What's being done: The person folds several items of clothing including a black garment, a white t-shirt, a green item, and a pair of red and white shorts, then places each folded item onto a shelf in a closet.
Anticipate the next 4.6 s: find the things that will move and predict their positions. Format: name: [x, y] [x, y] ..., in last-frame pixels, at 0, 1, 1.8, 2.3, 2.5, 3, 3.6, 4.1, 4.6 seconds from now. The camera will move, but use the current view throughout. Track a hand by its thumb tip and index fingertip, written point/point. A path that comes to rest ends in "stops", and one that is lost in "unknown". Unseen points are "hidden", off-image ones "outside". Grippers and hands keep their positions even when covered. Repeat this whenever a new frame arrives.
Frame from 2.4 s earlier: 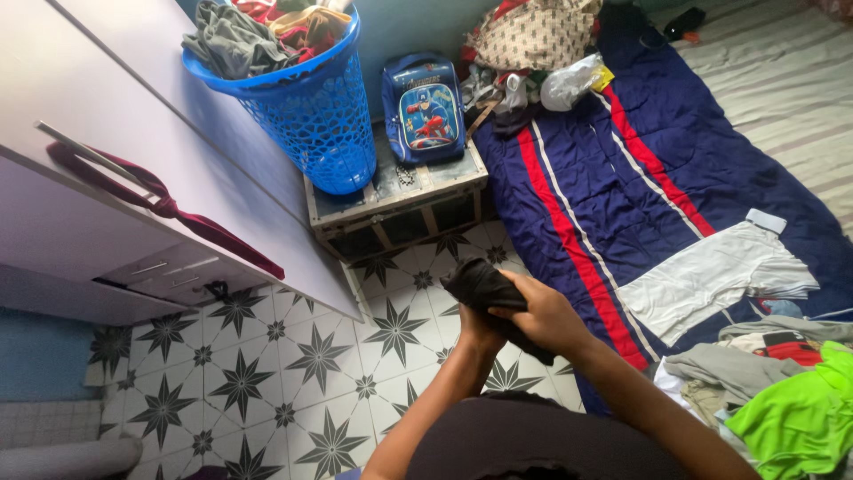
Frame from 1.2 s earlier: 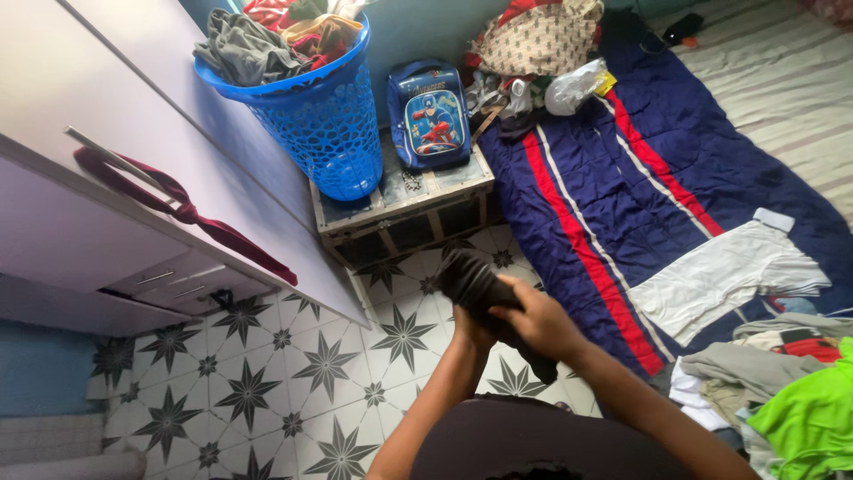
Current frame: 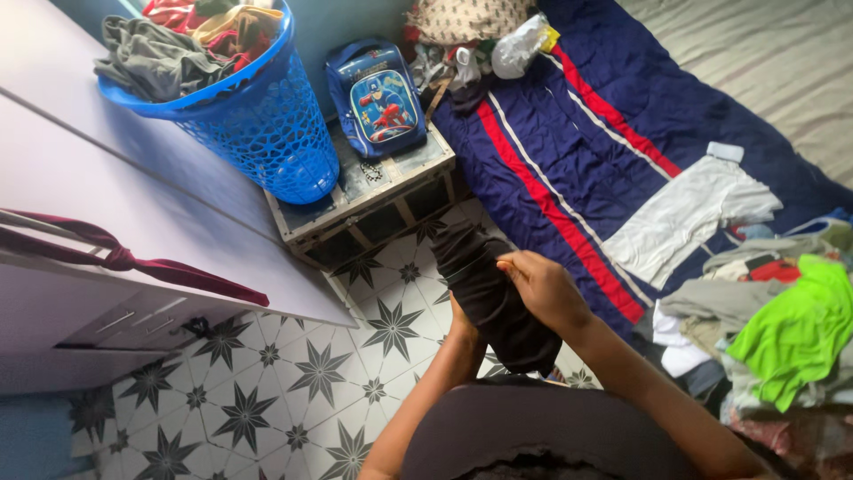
black garment: [490, 296] [539, 274] [564, 244] [537, 293] [535, 286] [521, 274] [542, 279] [529, 289] [467, 305]
left hand: [483, 258]/[487, 251] [516, 255]/[531, 258] [483, 256]/[510, 250] [508, 259]/[521, 247] [500, 265]/[517, 260] [487, 256]/[518, 243] [508, 263]/[526, 255] [459, 290]/[500, 259] [401, 317]/[449, 270]
right hand: [501, 272]/[499, 258] [541, 254]/[532, 255] [589, 225]/[569, 223] [556, 282]/[533, 290] [536, 263]/[526, 279] [539, 317]/[550, 244] [557, 278]/[534, 275] [543, 264]/[535, 255] [478, 322]/[469, 277]

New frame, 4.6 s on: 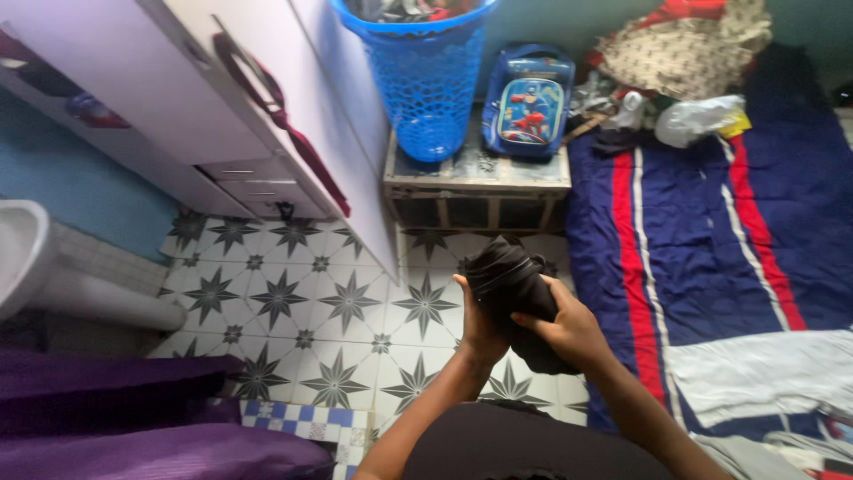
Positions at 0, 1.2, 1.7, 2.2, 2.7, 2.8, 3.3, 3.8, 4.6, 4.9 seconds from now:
black garment: [514, 299] [277, 285] [271, 253] [247, 200] [212, 136] [211, 122] outside hidden hidden hidden
left hand: [454, 277]/[516, 262] [259, 287]/[272, 266] [243, 242]/[240, 238] [212, 172]/[235, 179] [189, 143]/[213, 136] [186, 131]/[207, 120] [102, 24]/[108, 8] [111, 26]/[117, 13] [146, 72]/[158, 58] [156, 96]/[171, 87]
right hand: [517, 317]/[530, 277] [282, 306]/[286, 243] [273, 240]/[282, 241] [247, 176]/[256, 188] [211, 117]/[239, 123] [211, 102]/[239, 111] outside outside outside [177, 9]/outside

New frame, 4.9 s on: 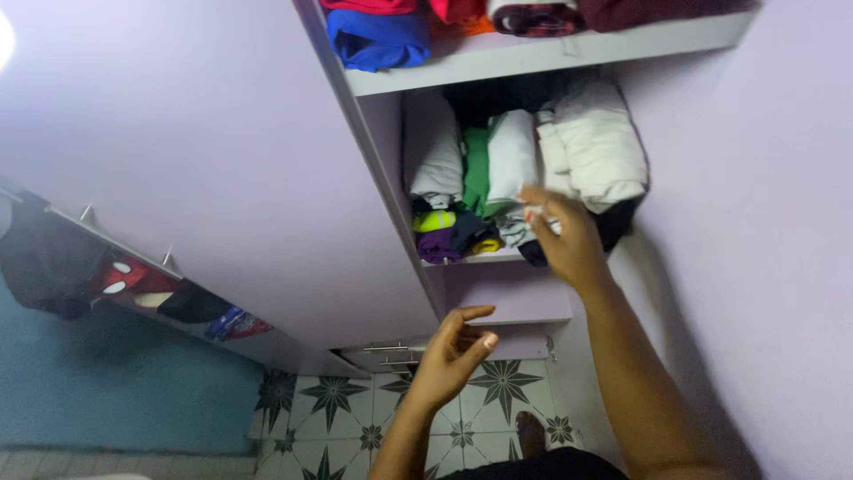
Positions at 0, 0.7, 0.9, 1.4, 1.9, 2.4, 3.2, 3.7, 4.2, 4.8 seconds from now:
left hand: [496, 338]/[491, 310] outside outside outside outside outside outside outside outside outside
right hand: [530, 217]/[523, 196] outside outside outside outside outside outside outside outside outside

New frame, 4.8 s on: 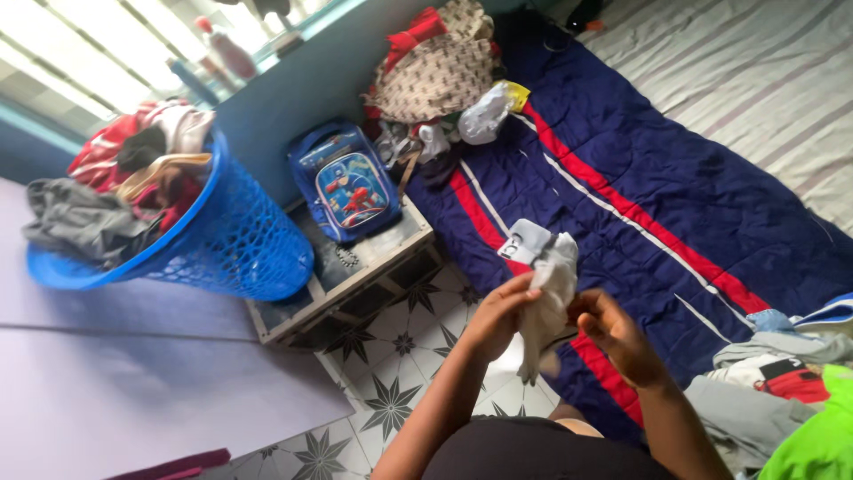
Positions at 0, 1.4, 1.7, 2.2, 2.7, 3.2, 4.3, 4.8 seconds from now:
white Gucci boxer shorts: [546, 296] [546, 393] [574, 437] [643, 476] outside [570, 456] [628, 418] [622, 435]
left hand: [533, 296]/[546, 279] [498, 379]/[501, 381] [489, 374]/[493, 376] [560, 467]/[548, 425] outside [583, 446]/[556, 416] [488, 421]/[485, 409] [483, 422]/[457, 354]
right hand: [576, 320]/[565, 307] [608, 370]/[591, 364] [653, 383]/[620, 380] [732, 442]/[750, 422] outside [591, 407]/[574, 367] [690, 385]/[709, 356] [725, 385]/[746, 367]

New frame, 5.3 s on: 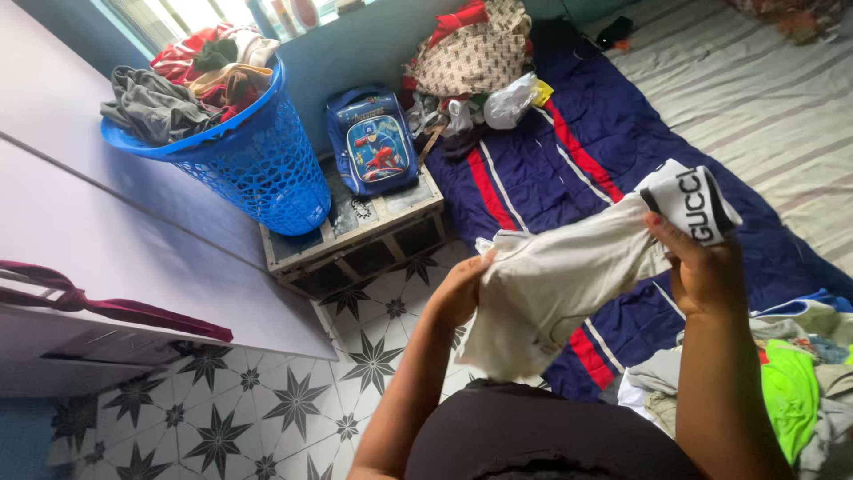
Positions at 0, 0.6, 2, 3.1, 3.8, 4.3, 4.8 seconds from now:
white Gucci boxer shorts: [580, 269] [605, 270] [548, 320] [505, 268] [494, 268] [503, 262] [506, 262]
left hand: [489, 257]/[508, 267] [534, 297]/[524, 270] [522, 295]/[533, 273] [482, 263]/[521, 255] [480, 256]/[519, 252] [490, 266]/[523, 252] [464, 269]/[507, 247]
right hand: [651, 222]/[668, 198] [658, 252]/[672, 233] [541, 303]/[551, 283] [491, 293]/[493, 287] [487, 321]/[493, 282] [512, 279]/[523, 257] [512, 300]/[524, 259]

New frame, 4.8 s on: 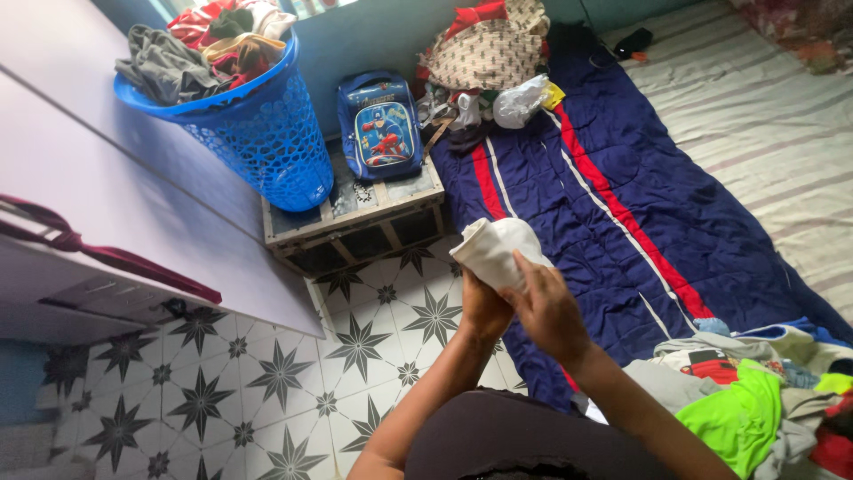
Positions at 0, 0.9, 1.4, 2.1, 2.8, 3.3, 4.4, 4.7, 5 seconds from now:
white Gucci boxer shorts: [500, 253] [431, 305] [289, 375] [159, 431] [60, 357] [13, 328] outside outside outside
left hand: [458, 256]/[503, 239] [402, 306]/[427, 290] [236, 386]/[292, 346] [128, 422]/[140, 390] [1, 357]/[8, 347] outside outside outside outside
right hand: [501, 291]/[517, 252] [429, 361]/[435, 310] [302, 380]/[295, 357] [174, 410]/[159, 372] [96, 361]/[103, 334] [36, 338]/[60, 315] outside outside/[3, 97] outside

